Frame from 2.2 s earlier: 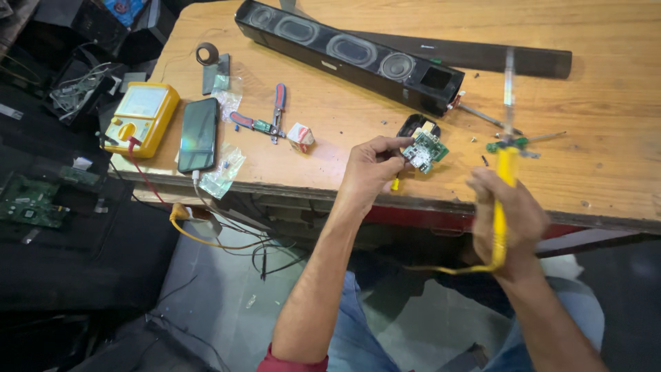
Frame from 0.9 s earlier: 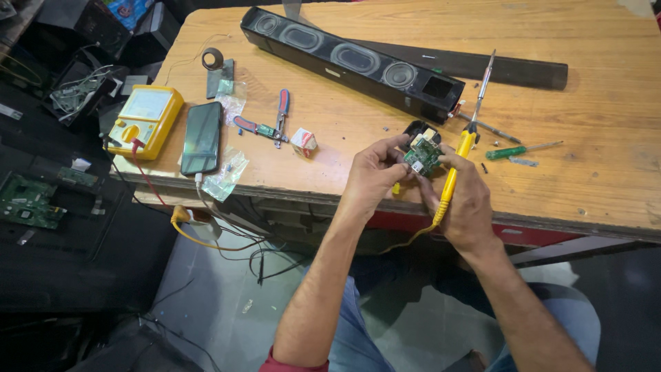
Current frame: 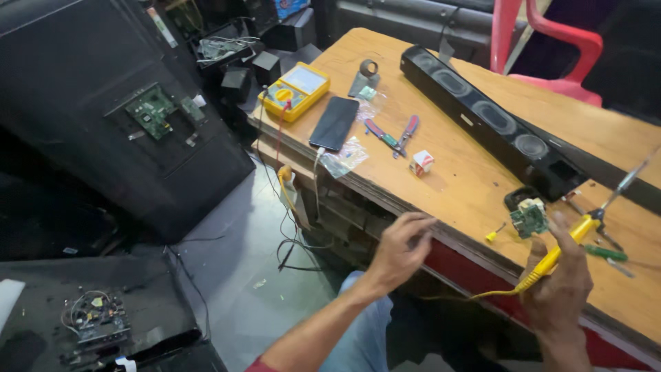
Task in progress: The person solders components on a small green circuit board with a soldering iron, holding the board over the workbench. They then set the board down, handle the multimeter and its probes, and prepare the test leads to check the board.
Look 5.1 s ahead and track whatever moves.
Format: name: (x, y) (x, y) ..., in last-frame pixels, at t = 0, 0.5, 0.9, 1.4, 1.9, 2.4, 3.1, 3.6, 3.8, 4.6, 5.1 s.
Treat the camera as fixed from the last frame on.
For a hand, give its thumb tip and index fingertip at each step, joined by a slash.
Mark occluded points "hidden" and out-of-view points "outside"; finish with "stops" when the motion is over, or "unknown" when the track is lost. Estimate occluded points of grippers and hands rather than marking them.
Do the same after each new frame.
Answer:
yellow soldering iron: (580, 230) (406, 81) (385, 88) (363, 89) stops
white charging cable: (320, 154) (320, 154) (320, 154) (332, 155) (324, 150) (366, 199) (491, 271) (484, 261) stops
left hand: (427, 235)/(434, 219) (298, 216)/(302, 208) (320, 179)/(315, 171) (348, 134)/(337, 138) (346, 134)/(341, 141) (379, 190)/(375, 188) (474, 230)/(462, 222) (472, 229)/(463, 234) (471, 228)/(463, 233) (473, 231)/(465, 237) (471, 234)/(464, 240)
right hand: (531, 237)/(554, 224) (411, 80)/(405, 72) (383, 89)/(387, 71) (350, 143)/(347, 123) (345, 150)/(349, 132) (387, 204)/(389, 193) (476, 276)/(468, 270) (466, 263)/(456, 261) (466, 259)/(455, 259) stops

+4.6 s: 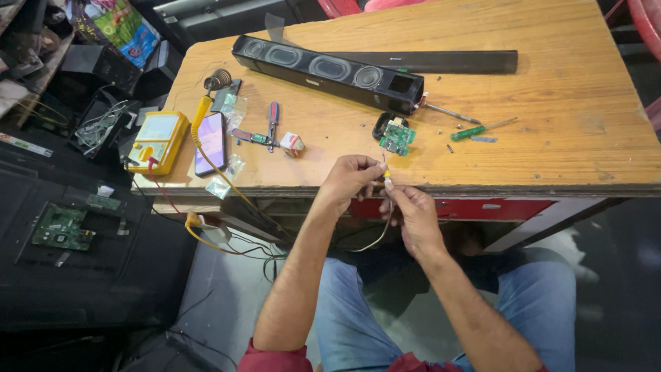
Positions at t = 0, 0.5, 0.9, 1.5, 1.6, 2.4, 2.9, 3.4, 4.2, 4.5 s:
white charging cable: (388, 185) (389, 186) (388, 184) (389, 181) (389, 181) (388, 180) (389, 179) (395, 179) stops
right hand: (391, 187)/(384, 194) (391, 188)/(386, 197) (391, 188)/(386, 196) (390, 185)/(387, 193) (390, 185)/(387, 194) (391, 184)/(386, 193) (392, 185)/(386, 195) (395, 182)/(399, 175) (394, 181)/(400, 177) (396, 181)/(403, 181)

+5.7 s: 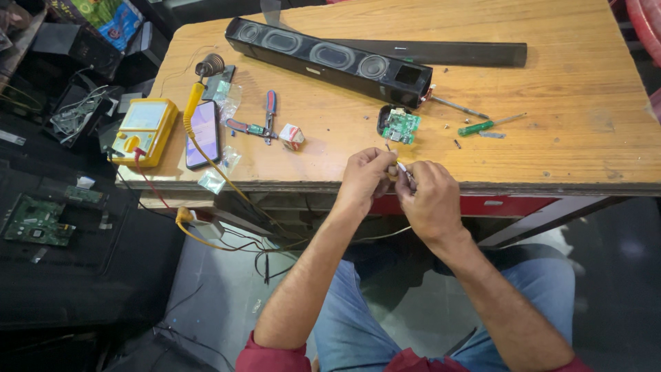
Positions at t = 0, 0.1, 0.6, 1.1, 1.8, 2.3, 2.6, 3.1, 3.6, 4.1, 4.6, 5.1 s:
white charging cable: (404, 168) (403, 168) (408, 168) (406, 171) (403, 172) (405, 168) (405, 176) (411, 173) (409, 177) (420, 198) (407, 185) (404, 180)
left hand: (392, 151)/(388, 165) (394, 152)/(390, 165) (389, 154)/(392, 159) (390, 153)/(397, 160) (391, 154)/(396, 163) (390, 152)/(390, 171) (381, 151)/(390, 165) (377, 154)/(392, 168) (379, 161)/(394, 169) (384, 162)/(399, 171) stops
right hand: (401, 176)/(410, 175) (401, 176)/(410, 176) (407, 175)/(411, 168) (404, 174)/(410, 174) (399, 174)/(408, 176) (406, 175)/(411, 170) (406, 182)/(411, 175) (414, 183)/(414, 170) (411, 183)/(407, 186) (421, 196)/(412, 208) (413, 190)/(406, 196) (408, 186)/(404, 191)

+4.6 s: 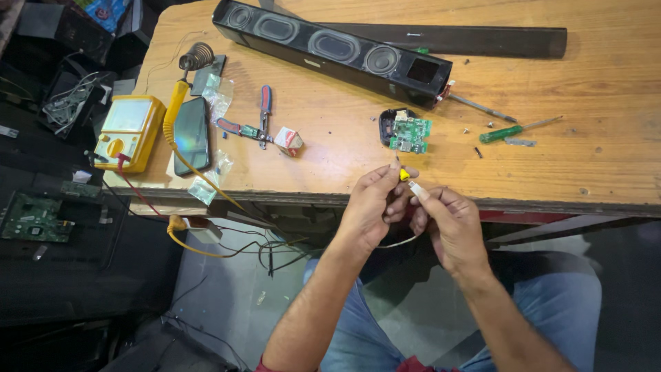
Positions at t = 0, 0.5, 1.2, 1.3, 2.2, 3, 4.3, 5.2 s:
white charging cable: (418, 191) (415, 185) (417, 184) (415, 185) (411, 184) (418, 177) (432, 181) (430, 192)
small yellow connector with wires: (404, 175) (407, 174) (408, 172) (408, 172) (406, 174) (414, 169) (427, 173) (426, 180)
left hand: (395, 165)/(413, 175) (396, 163)/(414, 173) (397, 165)/(416, 173) (399, 165)/(417, 174) (397, 167)/(414, 175) (405, 161)/(424, 168) (421, 164)/(434, 173) (416, 169)/(427, 166)
right hand: (424, 196)/(417, 203) (419, 192)/(415, 197) (420, 188)/(415, 198) (418, 188)/(415, 197) (412, 187)/(409, 196) (423, 181)/(415, 195) (434, 183)/(426, 192) (431, 195)/(424, 199)

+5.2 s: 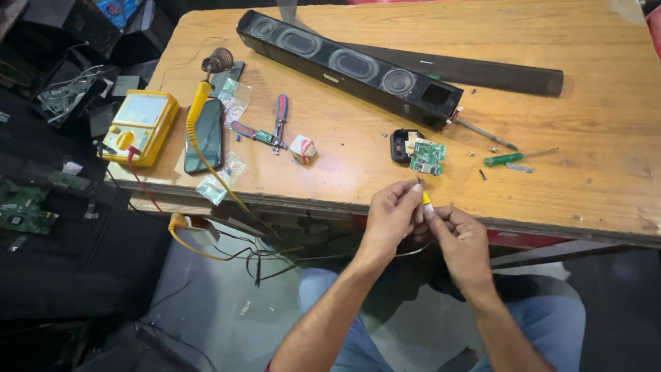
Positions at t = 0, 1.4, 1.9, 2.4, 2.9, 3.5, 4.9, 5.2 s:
white charging cable: (429, 210) (415, 223) (414, 222) (413, 223) (413, 223) (420, 213) (432, 192) (427, 197)
small yellow connector with wires: (426, 198) (413, 210) (413, 209) (413, 210) (412, 210) (418, 203) (428, 185) (423, 190)
left hand: (417, 187)/(427, 185) (405, 189)/(411, 189) (403, 187)/(408, 188) (405, 188)/(409, 187) (406, 188)/(410, 187) (414, 192)/(424, 203) (422, 174)/(435, 189) (418, 184)/(429, 195)
right hand: (430, 213)/(422, 216) (416, 228)/(411, 225) (414, 228)/(410, 224) (415, 230)/(409, 226) (414, 229)/(409, 226) (422, 216)/(412, 220) (431, 192)/(422, 207) (427, 196)/(418, 210)

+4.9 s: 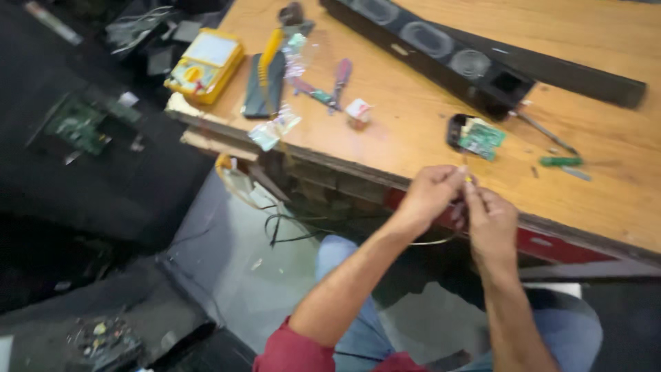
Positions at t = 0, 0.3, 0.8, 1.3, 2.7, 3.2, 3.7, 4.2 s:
white charging cable: (470, 187) (463, 191) (460, 193) (460, 195) (473, 174) (464, 172) (469, 198) (470, 194)
small yellow connector with wires: (468, 179) (461, 183) (458, 186) (457, 188) hidden (464, 164) stops
left hand: (465, 167)/(475, 185) (458, 176)/(466, 189) (457, 176)/(463, 190) (457, 177)/(461, 190) (483, 150)/(493, 165) (466, 147)/(475, 165) (461, 148)/(472, 162) (457, 151)/(470, 165)
right hand: (469, 187)/(457, 200) (464, 190)/(451, 203) (462, 194)/(453, 206) (462, 196)/(453, 206) (479, 171)/(465, 187) (465, 174)/(445, 177) (469, 198)/(458, 195) (465, 200)/(474, 191)

